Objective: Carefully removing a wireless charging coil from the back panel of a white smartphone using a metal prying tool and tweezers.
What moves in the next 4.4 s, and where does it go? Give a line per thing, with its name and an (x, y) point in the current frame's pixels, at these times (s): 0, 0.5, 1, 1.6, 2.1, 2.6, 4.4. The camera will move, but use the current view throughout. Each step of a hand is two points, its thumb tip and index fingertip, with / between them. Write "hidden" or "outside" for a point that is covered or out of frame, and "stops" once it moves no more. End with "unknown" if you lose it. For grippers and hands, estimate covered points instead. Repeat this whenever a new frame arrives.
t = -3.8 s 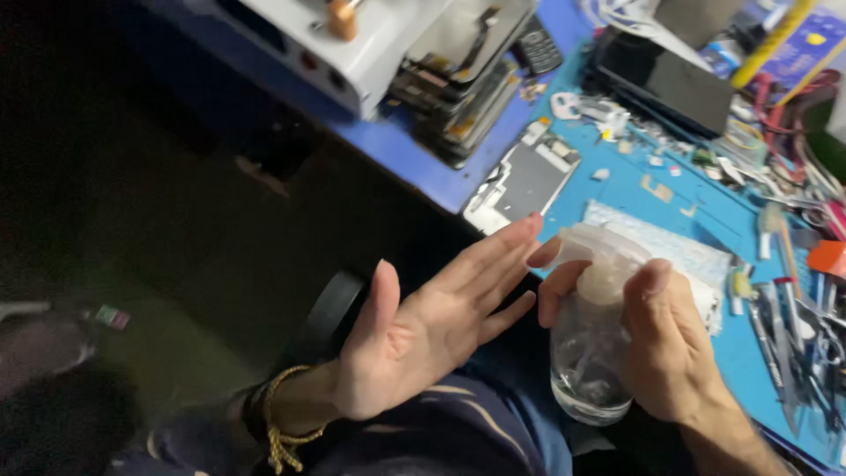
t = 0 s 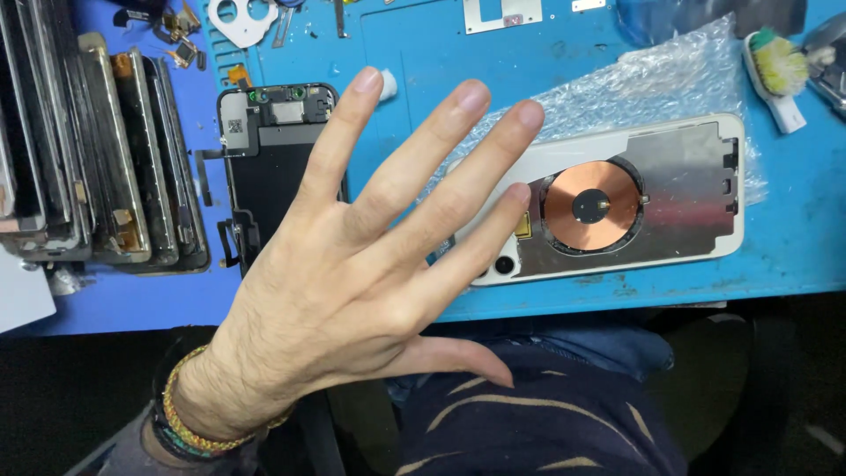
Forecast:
white smartphone with exposed copper coil: (598, 201) (598, 201) (598, 201) (598, 201) (612, 222) (606, 209) (608, 210)
metal scalpel prying tool: hidden hidden outside outside outside outside (753, 236)
left hand: (509, 408)/(516, 196) (477, 347)/(470, 165) (532, 335)/(440, 134) (553, 308)/(488, 144) (562, 293)/(440, 178) (561, 300)/(462, 180) (553, 323)/(479, 197)

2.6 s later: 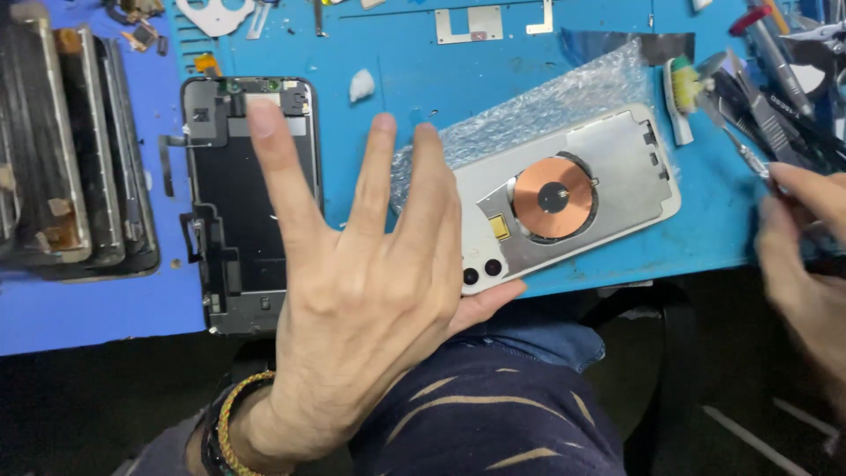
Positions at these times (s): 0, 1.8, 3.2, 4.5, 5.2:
metal scalpel prying tool: (759, 165) (675, 218) (551, 241) (564, 232) (555, 231)
left hand: (514, 288)/(412, 174) (508, 311)/(431, 191) (498, 303)/(431, 214) stops
right hand: (766, 216)/(782, 189) (701, 270)/(694, 222) (597, 284)/(576, 260) (612, 279)/(592, 252) (599, 277)/(580, 254)

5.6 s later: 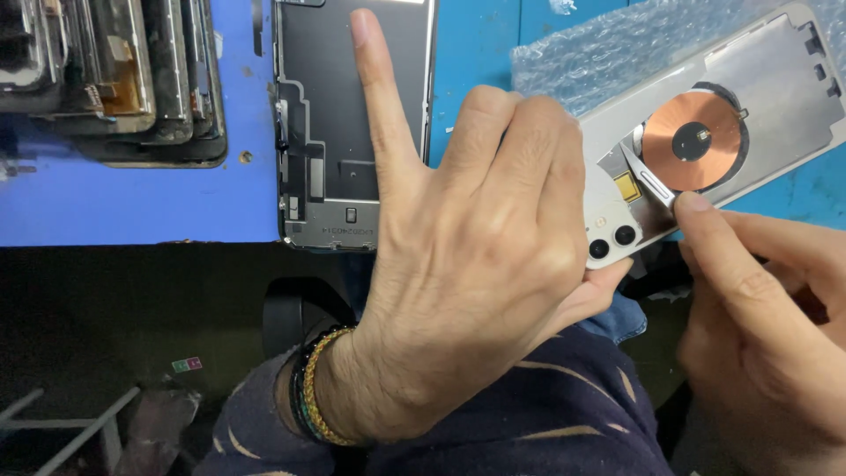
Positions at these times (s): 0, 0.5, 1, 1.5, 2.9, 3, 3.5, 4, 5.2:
metal scalpel prying tool: (662, 192) (671, 211) (668, 203) (655, 203) (666, 193) (668, 191) (657, 195) (650, 197) (650, 198)
left hand: (588, 262)/(537, 166) (603, 275)/(541, 149) (598, 274)/(543, 144) (592, 266)/(538, 169) (594, 276)/(551, 147) (593, 281)/(553, 147) (590, 275)/(554, 149) (598, 274)/(557, 144) (602, 269)/(549, 138)
right hand: (700, 247)/(687, 217) (713, 263)/(706, 239) (713, 255)/(705, 215) (698, 262)/(686, 225) (744, 261)/(701, 203) (743, 252)/(699, 192) (716, 262)/(684, 214) (696, 246)/(669, 217) (704, 258)/(679, 217)

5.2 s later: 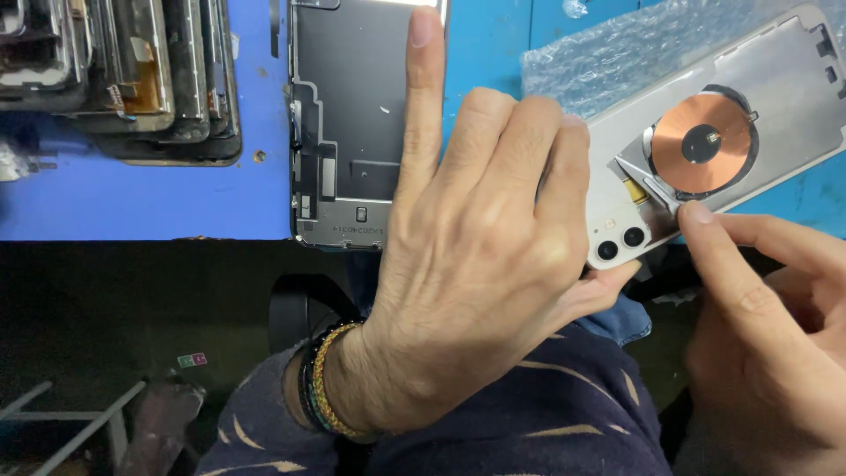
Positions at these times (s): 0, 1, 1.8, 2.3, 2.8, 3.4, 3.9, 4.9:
white smartphone with exposed copper coil: (702, 143) (712, 144) (712, 148) (717, 145) (719, 145) (718, 143) (720, 142) (709, 156)
metal scalpel prying tool: (665, 198) (703, 211) (679, 201) (672, 199) (670, 192) (667, 183) (673, 193) (700, 208)
left hand: (615, 266)/(567, 133) (612, 265)/(568, 137) (611, 272)/(572, 136) (614, 278)/(571, 150) (617, 271)/(570, 144) (618, 270)/(572, 148) (603, 258)/(561, 147) (612, 278)/(565, 140)
right hand: (718, 260)/(694, 217) (749, 289)/(732, 246) (730, 288)/(700, 222) (728, 267)/(696, 233) (708, 256)/(698, 223) (722, 275)/(701, 226) (721, 263)/(707, 240) (736, 273)/(748, 224)

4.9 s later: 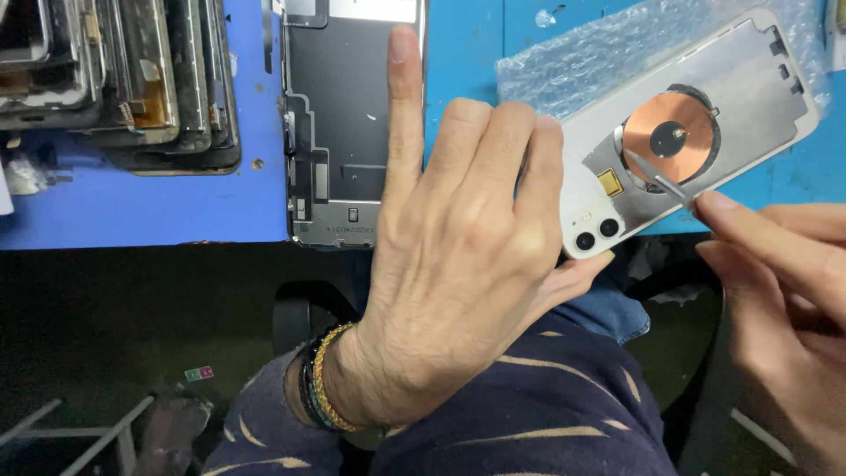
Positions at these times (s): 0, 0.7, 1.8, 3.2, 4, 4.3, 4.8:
white smartphone with exposed copper coil: (669, 138) (666, 137) (668, 141) (664, 135) (669, 129) (676, 132) (678, 155)
metal scalpel prying tool: (675, 192) (632, 191) (614, 186) (608, 178) (645, 190) outside outside
left hand: (592, 259)/(537, 129) (583, 255)/(535, 132) (592, 258)/(536, 140) (585, 250)/(537, 136) (591, 249)/(536, 130) (588, 254)/(530, 113) (590, 286)/(541, 132)
right hand: (714, 252)/(719, 204) (690, 242)/(657, 200) (661, 246)/(629, 189) (660, 235)/(644, 203) (698, 259)/(684, 210) outside outside

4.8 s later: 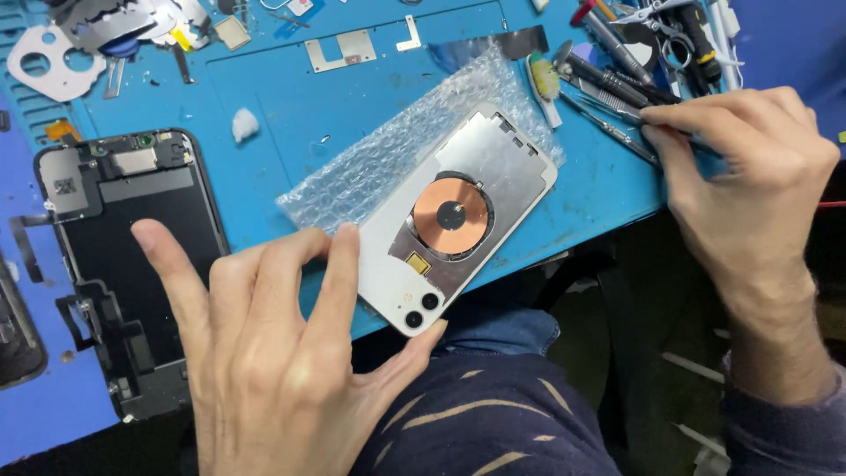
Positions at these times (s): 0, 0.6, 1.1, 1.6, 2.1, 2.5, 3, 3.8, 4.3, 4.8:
white smartphone with exposed copper coil: (451, 218) (455, 216) (449, 218) (453, 213) (458, 219) (450, 214) (444, 236) (445, 239) (438, 241) (437, 217)
left hand: (425, 342)/(335, 230) (428, 340)/(337, 233) (425, 337)/(335, 230) (431, 339)/(341, 227) (420, 341)/(343, 238) (425, 340)/(336, 231) (413, 343)/(337, 236) (428, 353)/(337, 206) (428, 355)/(336, 224) (456, 335)/(345, 236)
right hand: (673, 144)/(661, 124) (647, 140)/(649, 126) (639, 99)/(636, 67) (656, 99)/(662, 79) (695, 116)/(721, 97) (717, 100)/(714, 89) (526, 150)/(508, 132) (647, 183)/(653, 161) unknown

